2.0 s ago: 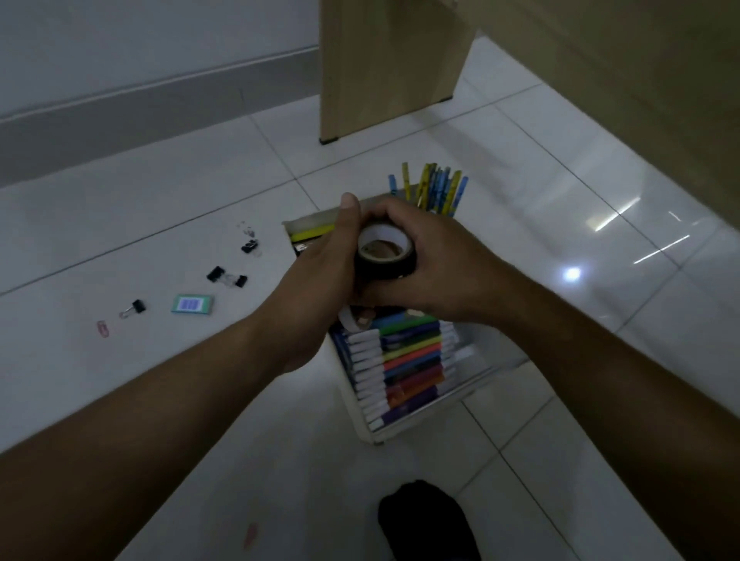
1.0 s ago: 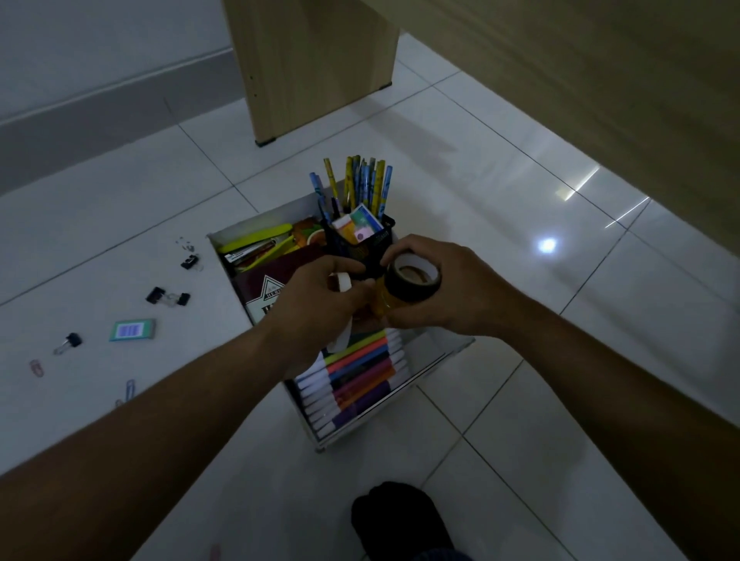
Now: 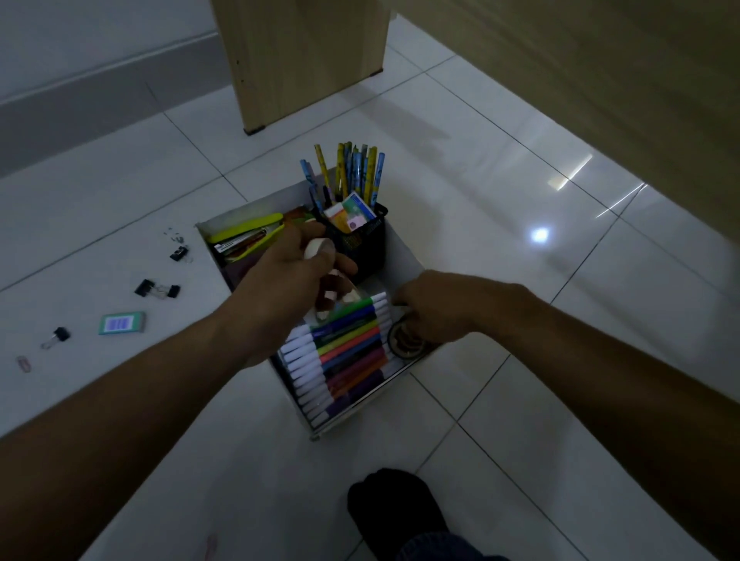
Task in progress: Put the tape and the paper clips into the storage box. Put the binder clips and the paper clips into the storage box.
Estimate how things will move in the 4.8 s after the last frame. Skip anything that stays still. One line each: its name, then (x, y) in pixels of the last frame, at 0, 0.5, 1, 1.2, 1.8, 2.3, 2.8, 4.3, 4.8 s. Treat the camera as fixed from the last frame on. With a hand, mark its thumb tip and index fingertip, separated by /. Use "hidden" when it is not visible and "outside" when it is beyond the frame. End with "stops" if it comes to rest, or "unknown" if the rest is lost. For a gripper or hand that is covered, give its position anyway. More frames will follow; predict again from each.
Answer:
thin white tape roll: (320, 275) (375, 266) (395, 269) (402, 264) (403, 296) (393, 293) (393, 293) hidden hidden
small green staple box: (121, 323) (121, 323) (121, 323) (121, 323) (121, 323) (121, 323) (121, 323) (288, 221) (289, 221)
left hand: (327, 243)/(334, 232) (359, 232)/(381, 226) (358, 288)/(365, 264) (359, 302)/(366, 275) (350, 312)/(358, 286) (185, 373)/(196, 346) (62, 399)/(58, 371) (239, 284)/(230, 257) (228, 283)/(211, 251)
right hand: (405, 317)/(401, 306) (416, 243)/(387, 233) (426, 245)/(418, 232) (434, 243)/(426, 231) (423, 287)/(417, 283) (249, 332)/(253, 322) (115, 377)/(114, 354) (294, 223)/(304, 233) (249, 219)/(260, 222)

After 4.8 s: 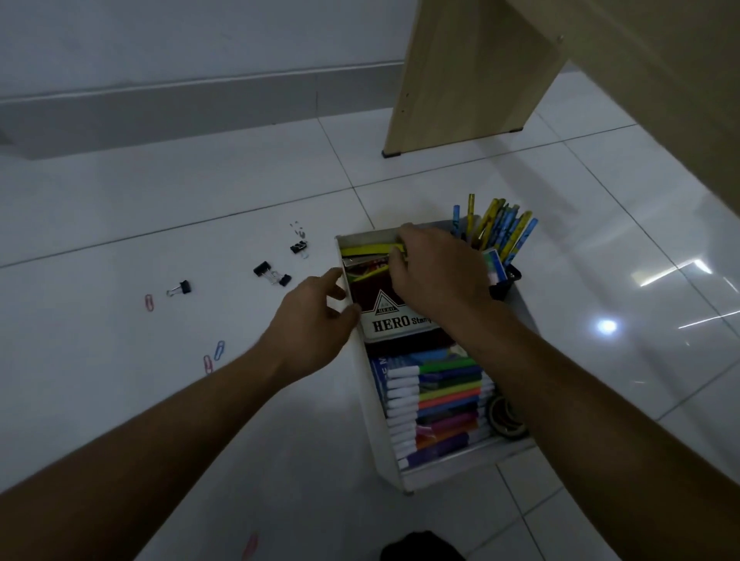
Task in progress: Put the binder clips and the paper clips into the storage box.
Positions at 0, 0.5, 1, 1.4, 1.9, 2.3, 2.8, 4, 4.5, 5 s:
black binder clip: (183, 288) (183, 288) (183, 288) (188, 288) (196, 288) (201, 288) (219, 275) hidden hidden hidden
black binder clip: (262, 270) (262, 270) (262, 270) hidden hidden hidden (248, 286) hidden hidden hidden
black binder clip: (284, 280) (284, 280) hidden hidden hidden hidden (259, 294) hidden hidden hidden
left hand: (360, 298)/(350, 262) (218, 298)/(213, 277) (204, 301)/(201, 285) (188, 309)/(183, 279) (186, 303)/(203, 293) (194, 292)/(203, 277) (209, 275)/(215, 257) (355, 292)/(342, 271) (350, 297)/(346, 275) (208, 335)/(204, 307)
right hand: (397, 244)/(402, 248) (273, 259)/(272, 241) (284, 281)/(288, 271) (266, 275)/(266, 280) (289, 244)/(304, 245) (270, 271)/(270, 274) (240, 279)/(235, 278) (408, 244)/(396, 237) (390, 251)/(386, 239) (252, 307)/(257, 288)

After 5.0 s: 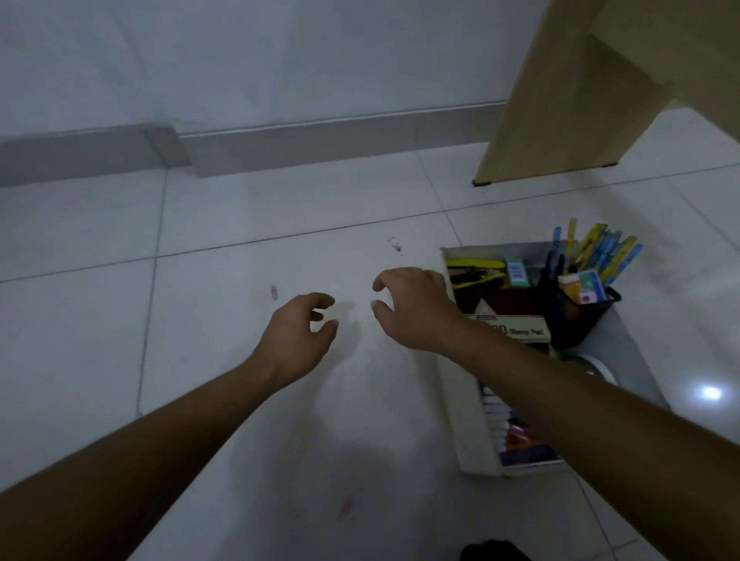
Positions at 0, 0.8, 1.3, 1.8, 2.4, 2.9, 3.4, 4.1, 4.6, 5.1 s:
pink-red paper clip: (346, 508) hidden hidden hidden (448, 297) hidden hidden hidden hidden hidden
left hand: (336, 317)/(331, 295) (353, 503)/(358, 459) (345, 499)/(337, 485) (296, 335)/(303, 332) (445, 297)/(442, 293) (456, 294)/(442, 273) (448, 290)/(445, 280) (314, 278)/(302, 257) (250, 294)/(237, 272) (226, 307)/(213, 289)
right hand: (373, 297)/(374, 284) (322, 349)/(324, 345) (324, 352)/(326, 347) (329, 340)/(330, 341) (454, 287)/(449, 293) (495, 280)/(493, 279) (490, 265)/(479, 264) (367, 252)/(367, 243) (307, 286)/(308, 275) (270, 295)/(274, 287)

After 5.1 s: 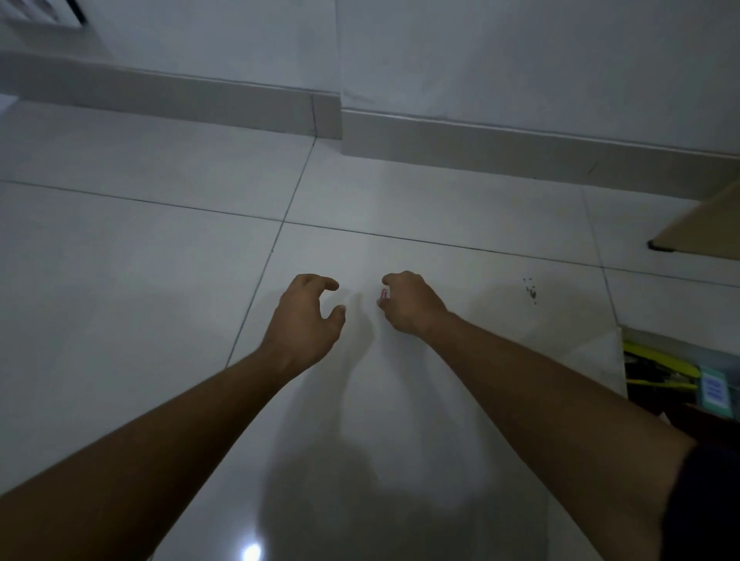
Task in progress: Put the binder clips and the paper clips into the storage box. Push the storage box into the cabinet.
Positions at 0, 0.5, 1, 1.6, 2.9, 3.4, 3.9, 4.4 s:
red paper clip: (385, 293) (433, 299) (505, 308) hidden hidden hidden hidden hidden
white storage box of stationery: (653, 451) (653, 451) (653, 451) (653, 451) (634, 442) (593, 277) (590, 218) (591, 214)
left hand: (344, 302)/(336, 278) (350, 309)/(342, 285) (481, 333)/(481, 306) (660, 427)/(619, 366) (598, 470)/(609, 413) (600, 357)/(550, 274) (578, 245)/(575, 207) (560, 250)/(552, 203)
right hand: (381, 298)/(386, 290) (408, 308)/(399, 304) (526, 302)/(511, 297) (681, 377)/(672, 354) outside (636, 361)/(690, 351) (621, 263)/(665, 255) (625, 253)/(672, 246)

